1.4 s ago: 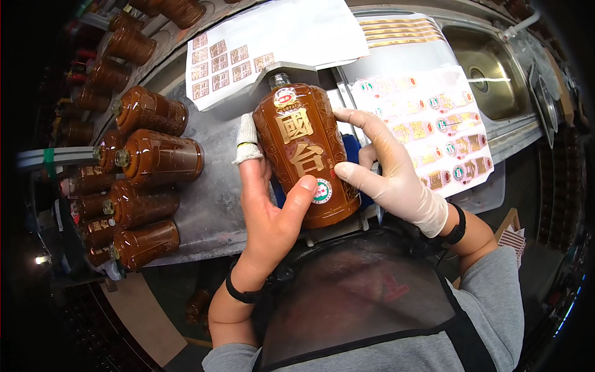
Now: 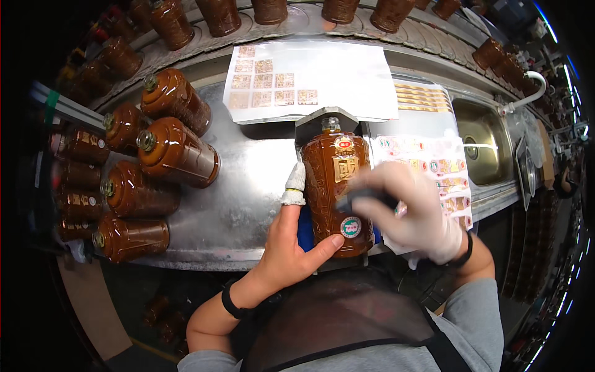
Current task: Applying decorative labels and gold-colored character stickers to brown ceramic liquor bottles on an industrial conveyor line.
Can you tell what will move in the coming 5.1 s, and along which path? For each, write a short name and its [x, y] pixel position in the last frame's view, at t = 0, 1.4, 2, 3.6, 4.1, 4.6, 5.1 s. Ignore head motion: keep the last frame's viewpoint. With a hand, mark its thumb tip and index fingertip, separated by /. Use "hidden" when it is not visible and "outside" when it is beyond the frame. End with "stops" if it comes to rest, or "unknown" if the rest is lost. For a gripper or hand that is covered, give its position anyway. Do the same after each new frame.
blue scraper pad: [364, 198] [359, 249] [392, 187] [364, 127] [389, 130] [381, 140] [378, 127]
left hand: [340, 236]/[303, 168] [332, 224]/[301, 168] [352, 250]/[345, 218] [315, 154]/[309, 166] [348, 162]/[329, 165] [329, 154]/[319, 160] [331, 175]/[317, 171]
right hand: [364, 192]/[361, 173] [369, 255]/[369, 244] [391, 184]/[395, 167] [353, 117]/[350, 112] [385, 110]/[384, 104] [381, 123]/[380, 116] [374, 118]/[372, 110]

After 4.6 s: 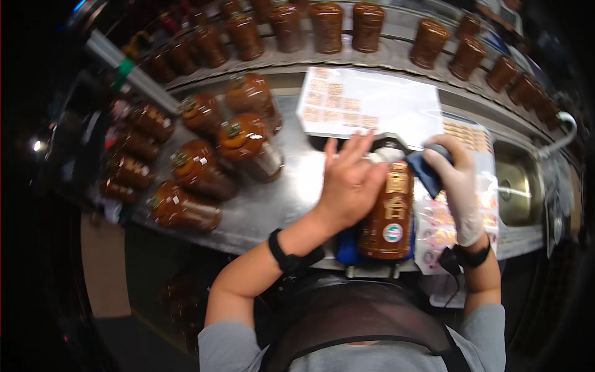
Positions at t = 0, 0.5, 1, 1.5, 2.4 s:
blue scraper pad: [429, 168] [428, 158] [399, 253] [383, 262] [431, 228]
left hand: [386, 173]/[376, 177] [386, 190]/[373, 187] [336, 216]/[341, 214] [360, 234]/[366, 205] [373, 258]/[378, 236]
right hand: [430, 154]/[430, 148] [425, 149]/[424, 143] [411, 263]/[401, 259] [402, 265]/[391, 263] [425, 231]/[433, 217]

